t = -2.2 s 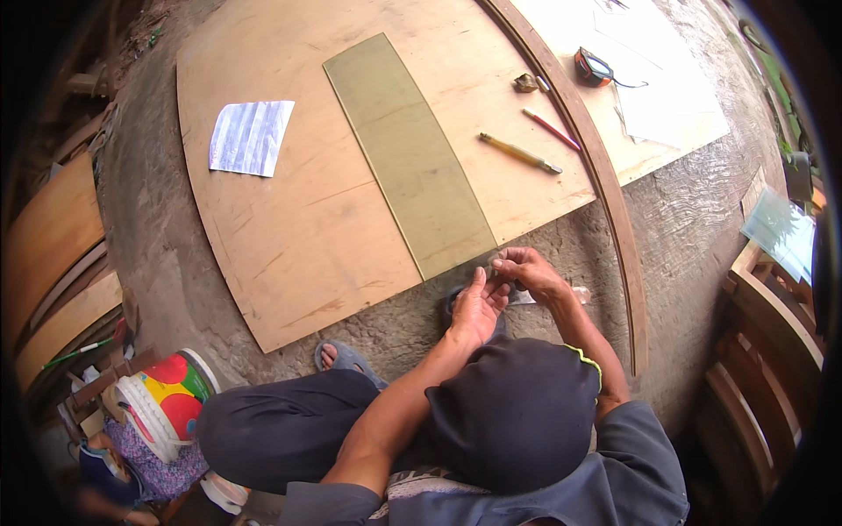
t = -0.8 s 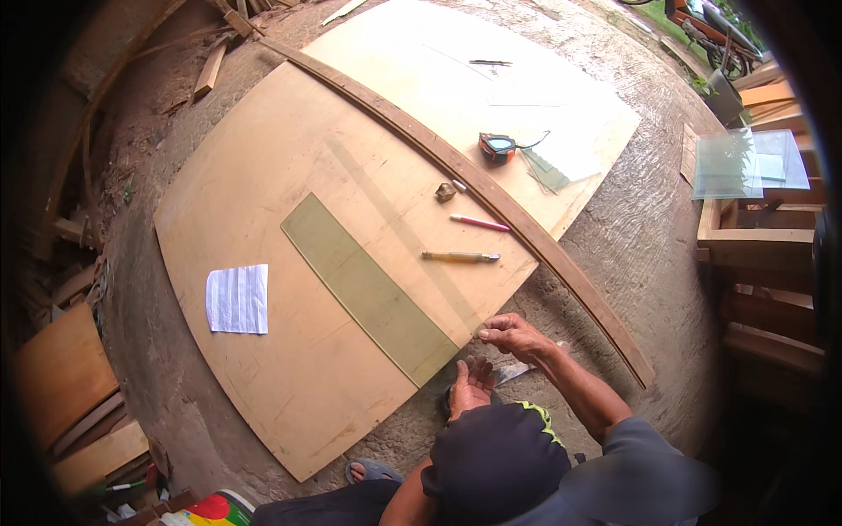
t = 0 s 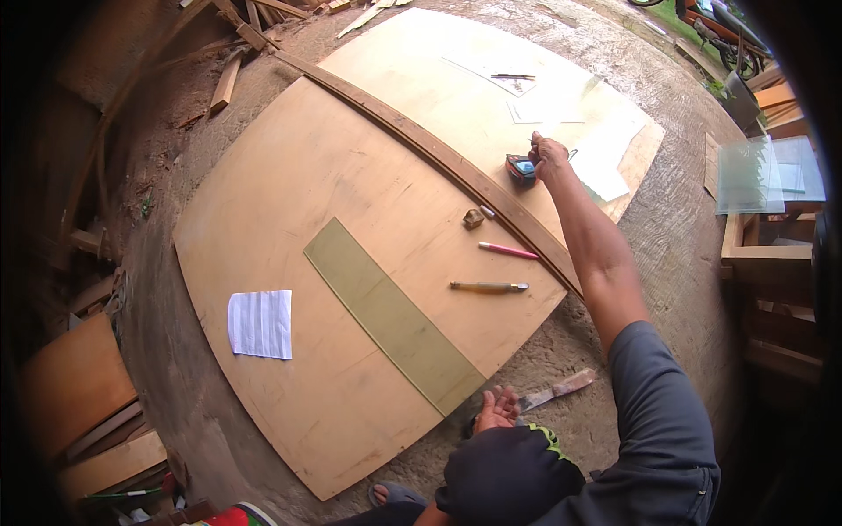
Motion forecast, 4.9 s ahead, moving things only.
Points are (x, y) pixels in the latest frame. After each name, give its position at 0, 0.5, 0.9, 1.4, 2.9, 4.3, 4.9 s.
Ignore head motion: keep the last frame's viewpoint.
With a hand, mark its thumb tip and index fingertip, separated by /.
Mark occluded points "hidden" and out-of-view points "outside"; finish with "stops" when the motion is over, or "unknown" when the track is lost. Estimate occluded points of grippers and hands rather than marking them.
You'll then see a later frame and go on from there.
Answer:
narrow glass strip: (491, 112) (547, 116) stops
red pencil with white end: (508, 250) (508, 250) (497, 246) (317, 266) (346, 319) (361, 314) (376, 266)
left hand: (484, 392)/(497, 388) (492, 391)/(504, 387) (496, 382)/(510, 377) (500, 371)/(513, 367) (452, 406)/(470, 405) stops
right hand: (531, 131)/(531, 138) (503, 178)/(500, 175) (514, 244)/(505, 236) (342, 247)/(341, 242) (349, 317)/(362, 302) (366, 320)/(371, 313) (371, 262)/(391, 265)

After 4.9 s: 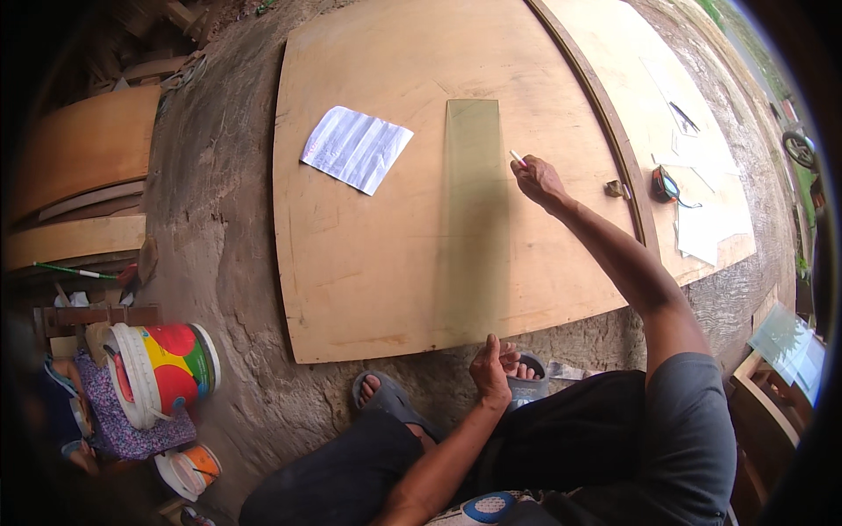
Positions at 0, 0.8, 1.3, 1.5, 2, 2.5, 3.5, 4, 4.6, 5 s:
wide green-tinted glass pane: (475, 217) (487, 197) (509, 190) (508, 184) (497, 173) (465, 121) (390, 68) stops
red pencil with white end: (522, 164) (522, 148) (555, 141) (556, 136) (557, 131) (537, 127) (434, 75) (445, 80) (395, 121) (369, 166)
left hand: (490, 335)/(505, 345) (492, 325)/(503, 327) (491, 307)/(494, 295) (482, 300)/(486, 287) (452, 284)/(458, 272) (350, 239)/(362, 231) (364, 262)/(342, 253) (363, 261)/(343, 252) (365, 253)/(341, 246) (367, 255)/(340, 245)
right hand: (510, 160)/(521, 175) (507, 147)/(504, 151) (536, 137)/(534, 142) (539, 133)/(535, 138) (541, 127)/(537, 132) (527, 109)/(518, 112) (429, 62)/(421, 67) (431, 72)/(429, 80) (389, 95)/(377, 122) (363, 173)/(354, 163)

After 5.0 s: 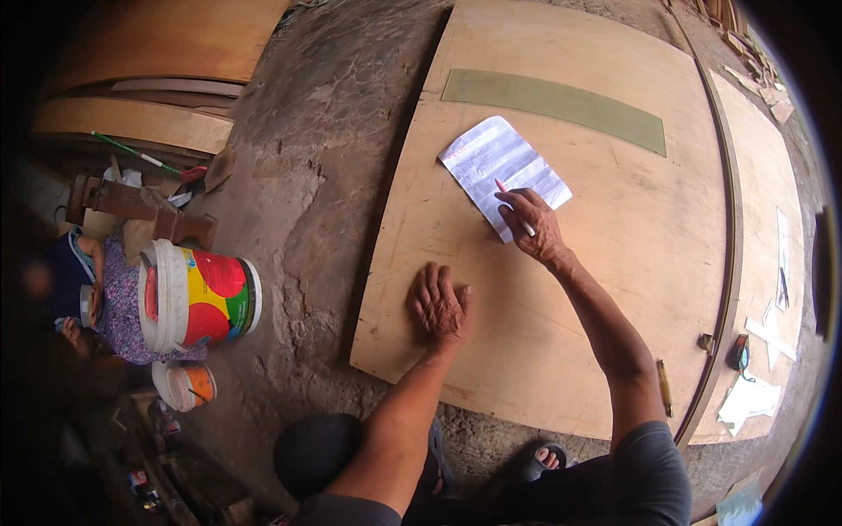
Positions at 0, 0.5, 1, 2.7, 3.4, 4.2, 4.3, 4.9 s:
red pencil with white end: (514, 208) (493, 220) (491, 220) (492, 222) (502, 207) (607, 248) (607, 247) (631, 238)
creased sheet of paper: (504, 174) (504, 174) (504, 174) (504, 175) (526, 162) stops
right hand: (505, 212)/(500, 196) (488, 229)/(478, 202) (489, 234)/(477, 202) (493, 246)/(479, 209) (495, 219)/(492, 200) (606, 272)/(601, 255) (606, 272)/(601, 255) (623, 266)/(624, 247)

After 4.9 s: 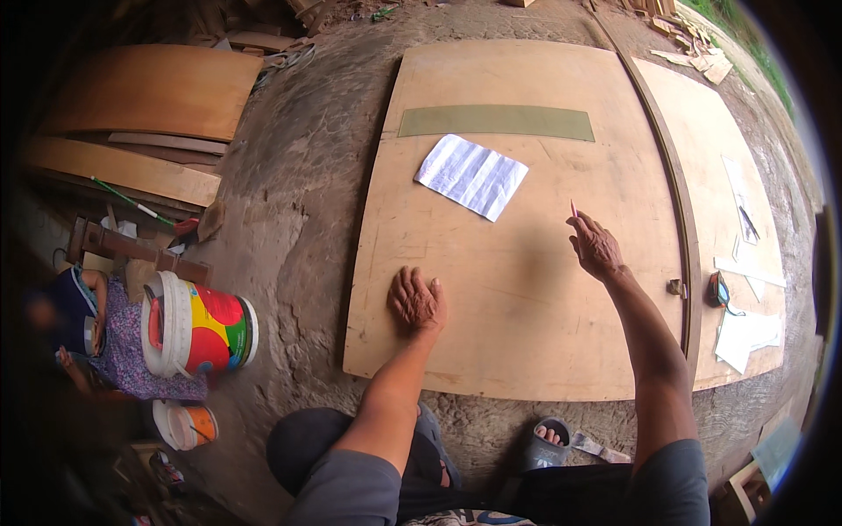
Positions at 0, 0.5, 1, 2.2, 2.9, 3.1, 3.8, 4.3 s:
red pencil with white end: (575, 214) (584, 223) (585, 221) (496, 215) (492, 209) (502, 163) (494, 169) (491, 171)
right hand: (574, 241)/(571, 223) (580, 248)/(579, 229) (581, 244)/(580, 227) (472, 216)/(468, 207) (474, 204)/(470, 201) (482, 149)/(481, 165) (479, 172)/(479, 176) (476, 172)/(481, 176)

